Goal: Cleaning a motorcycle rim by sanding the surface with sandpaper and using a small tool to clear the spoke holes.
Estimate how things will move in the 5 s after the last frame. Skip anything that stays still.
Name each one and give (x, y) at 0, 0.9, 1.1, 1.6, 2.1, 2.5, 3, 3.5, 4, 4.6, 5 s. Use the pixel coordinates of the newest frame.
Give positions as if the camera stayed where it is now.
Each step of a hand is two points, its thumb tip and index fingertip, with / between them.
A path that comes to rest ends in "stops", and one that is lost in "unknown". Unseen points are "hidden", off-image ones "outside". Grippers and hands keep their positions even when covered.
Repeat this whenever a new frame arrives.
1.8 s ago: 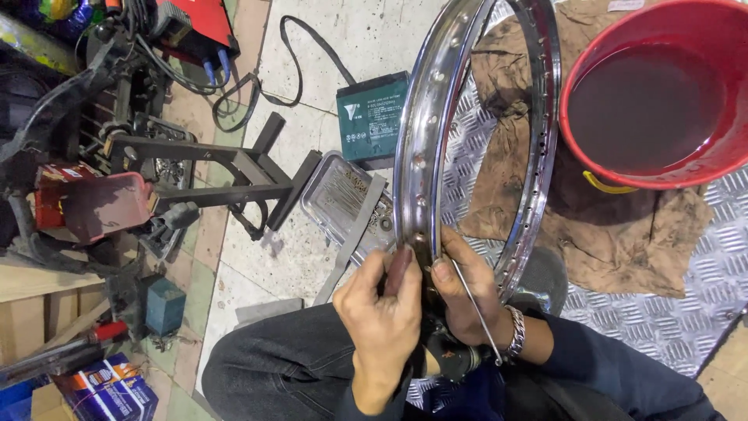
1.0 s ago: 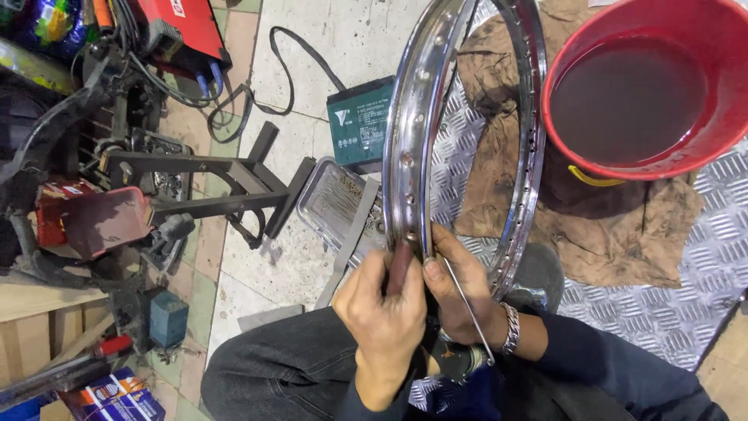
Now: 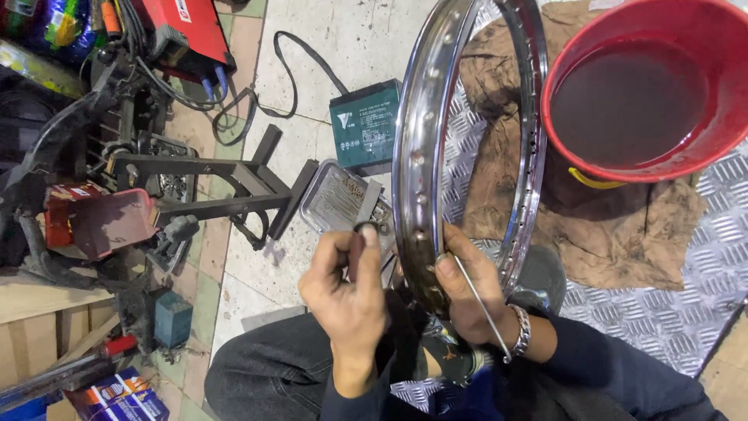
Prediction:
chrome motorcycle wheel rim: (418, 146) (404, 150) (405, 151) (405, 150) (407, 153) (404, 153) (404, 152) (415, 151) (408, 147) (416, 148) (446, 165)
folded reddish-brown sandpaper: (358, 248) (389, 259) (389, 263) (376, 261) (392, 260) (389, 260) (382, 252) (394, 258) (400, 259) (328, 213) (394, 184)
thin metal spoke tool: (483, 308) (465, 309) (466, 311) (467, 311) (469, 312) (465, 313) (467, 310) (475, 310) (473, 309) (486, 303) (570, 318)
left hand: (368, 239)/(371, 263) (400, 249)/(384, 255) (399, 255)/(384, 268) (395, 249)/(384, 263) (405, 245)/(391, 264) (404, 246)/(390, 263) (392, 233)/(383, 257) (407, 245)/(389, 245) (411, 250)/(389, 259) (327, 193)/(334, 197) (436, 179)/(430, 192)
right hand: (435, 263)/(415, 229) (422, 263)/(400, 235) (423, 263)/(403, 234) (423, 264)/(400, 227) (426, 266)/(402, 228) (422, 266)/(402, 228) (424, 263)/(406, 224) (433, 264)/(412, 226) (430, 261)/(413, 224) (435, 256)/(417, 222) (499, 292)/(525, 192)

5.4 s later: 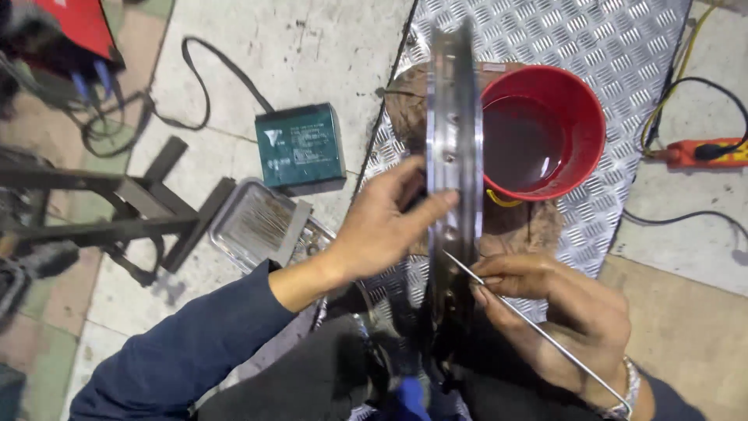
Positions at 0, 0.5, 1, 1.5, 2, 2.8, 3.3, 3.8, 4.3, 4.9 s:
chrome motorcycle wheel rim: (453, 181) (448, 177) (448, 178) (440, 181) (440, 179) (437, 180) (435, 181) (439, 180) (472, 174) (499, 158)
folded reddish-brown sandpaper: (411, 196) (412, 214) (411, 210) (399, 203) (399, 201) (395, 199) (393, 198) (396, 197) (433, 185) (463, 136)
thin metal spoke tool: (538, 330) (492, 320) (502, 319) (479, 323) (487, 318) (487, 315) (481, 316) (485, 320) (568, 116) (643, 150)
left hand: (453, 197)/(460, 178) (439, 221)/(429, 174) (440, 217)/(426, 169) (432, 210)/(413, 163) (433, 207)/(416, 160) (432, 202)/(430, 163) (430, 202)/(427, 162) (435, 201)/(431, 156) (472, 184)/(448, 144) (508, 133)/(476, 101)
right hand: (477, 300)/(487, 294) (448, 289)/(462, 290) (457, 286)/(473, 293) (440, 291)/(446, 285) (457, 298)/(457, 285) (456, 301)/(462, 289) (452, 293)/(448, 281) (459, 296)/(456, 280) (544, 129)/(529, 144) (615, 83)/(562, 133)

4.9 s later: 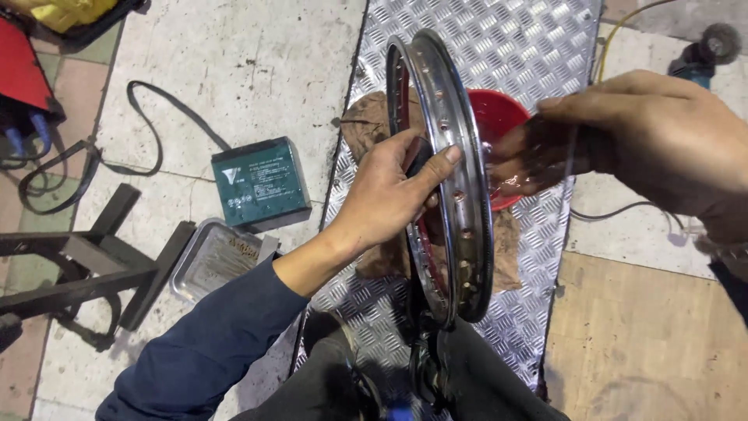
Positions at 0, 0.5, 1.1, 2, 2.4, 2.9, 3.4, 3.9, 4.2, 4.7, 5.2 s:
chrome motorcycle wheel rim: (451, 175) (450, 181) (432, 171) (435, 183) stops
folded reddish-brown sandpaper: (416, 158) (410, 156) (390, 172) (397, 210) stops
thin metal spoke tool: (570, 158) (579, 158) (588, 159) (506, 304) (497, 301) (495, 299) (496, 299) (494, 304) (489, 304) (489, 308) (492, 310)
left hand: (454, 153)/(425, 125) (445, 150)/(419, 125) (426, 161)/(416, 182) (436, 204)/(404, 179) (444, 204)/(429, 221) (443, 201)/(436, 213) (441, 202)/(422, 220) (442, 206)/(424, 224) (440, 204)/(423, 224) (441, 206)/(431, 220) (439, 204)/(416, 229)
right hand: (538, 103)/(502, 148) (494, 180)/(456, 174) (582, 138)/(543, 144) (482, 295)/(485, 277) (476, 280)/(489, 304) (476, 277)/(489, 299) (473, 279)/(484, 301) (470, 280)/(480, 296) (466, 282)/(481, 300) (466, 285)/(480, 297) (467, 290)/(478, 297)

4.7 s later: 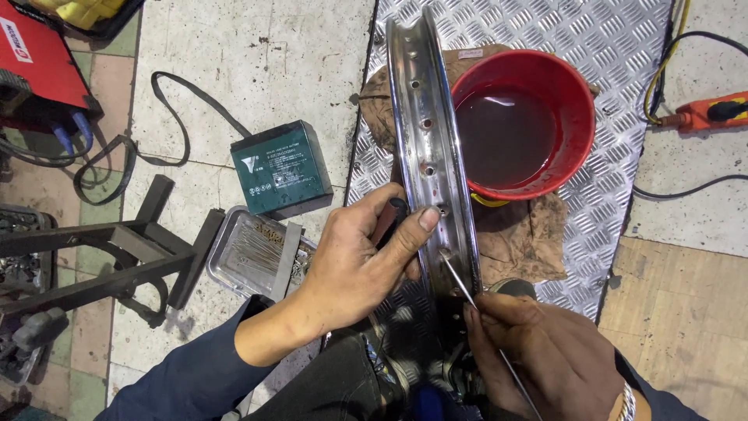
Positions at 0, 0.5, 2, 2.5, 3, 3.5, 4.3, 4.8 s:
thin metal spoke tool: (494, 339) (498, 341) (497, 344) (497, 344) (505, 344) (510, 346) (506, 348) (504, 344)
left hand: (433, 217)/(427, 229) (431, 215)/(407, 241) (431, 214)/(405, 240) (432, 214)/(412, 239) (431, 218)/(406, 240) (428, 220)/(410, 238) (425, 217)/(407, 239) (433, 224)/(425, 234)
right hand: (468, 309)/(483, 326) (470, 314)/(481, 324) (465, 313)/(480, 326) (467, 317)/(481, 324) (470, 311)/(480, 327) (470, 319)/(487, 337) (465, 319)/(486, 336) (469, 328)/(495, 346)

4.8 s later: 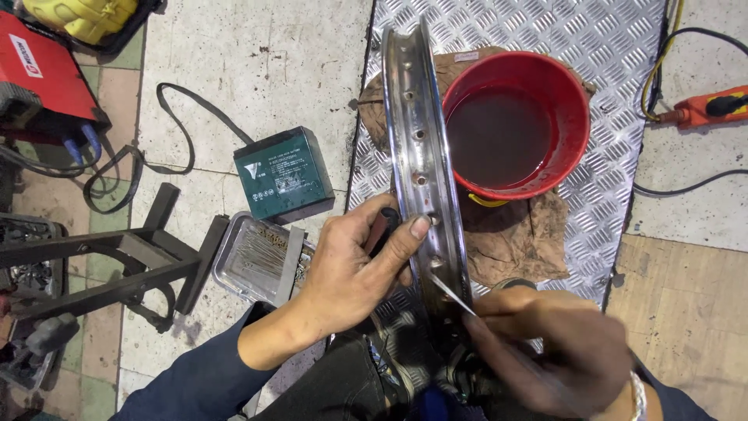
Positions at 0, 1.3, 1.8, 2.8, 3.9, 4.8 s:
chrome motorcycle wheel rim: (425, 189) (403, 207) (363, 205) (329, 212) (336, 208) (416, 189)
folded reddish-brown sandpaper: (380, 229) (390, 292) (351, 301) (335, 296) (346, 281) (395, 256)
thin metal spoke tool: (497, 339) (471, 347) (436, 331) (395, 330) (403, 323) (481, 324)
left hand: (425, 223)/(419, 233) (386, 300)/(399, 274) (360, 294)/(321, 324) (336, 294)/(325, 316) (347, 283)/(334, 301) (424, 275)/(393, 279)
right hand: (462, 324)/(488, 341) (410, 310)/(402, 336) (374, 330)/(373, 333) (348, 321)/(339, 315) (357, 310)/(344, 302) (420, 294)/(430, 310)

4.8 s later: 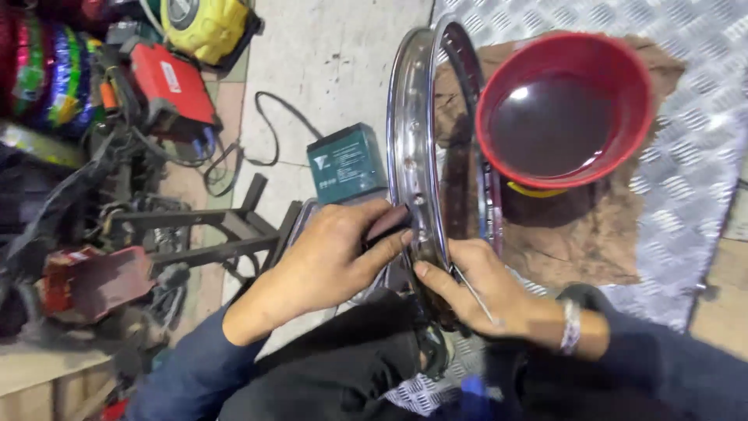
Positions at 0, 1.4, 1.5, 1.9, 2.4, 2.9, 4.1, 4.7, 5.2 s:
chrome motorcycle wheel rim: (421, 170) (454, 175) (459, 182) (437, 195) (430, 201) (437, 183) (445, 164) (443, 159) (441, 155)
folded reddish-brown sandpaper: (388, 221) (420, 149) (442, 177) (439, 171) (455, 184) (474, 201) (502, 274) (502, 274) (527, 272)
thin metal spoke tool: (475, 294) (521, 232) (521, 241) (548, 353) hidden hidden hidden hidden hidden
left hand: (410, 238)/(387, 241) (416, 162)/(421, 154) (444, 193)/(450, 175) (454, 173)/(455, 174) (450, 154)/(458, 132) (478, 163)/(463, 159) (493, 167)/(488, 151) (489, 175)/(483, 155) (492, 179)/(480, 166)
right hand: (419, 260)/(430, 277) (452, 260)/(475, 192) (458, 260)/(474, 192) (534, 258)/(535, 220) (537, 225)/(560, 181) (464, 219)/(475, 178) (472, 294)/(496, 263) (480, 298)/(499, 265) (535, 276)/(528, 263)

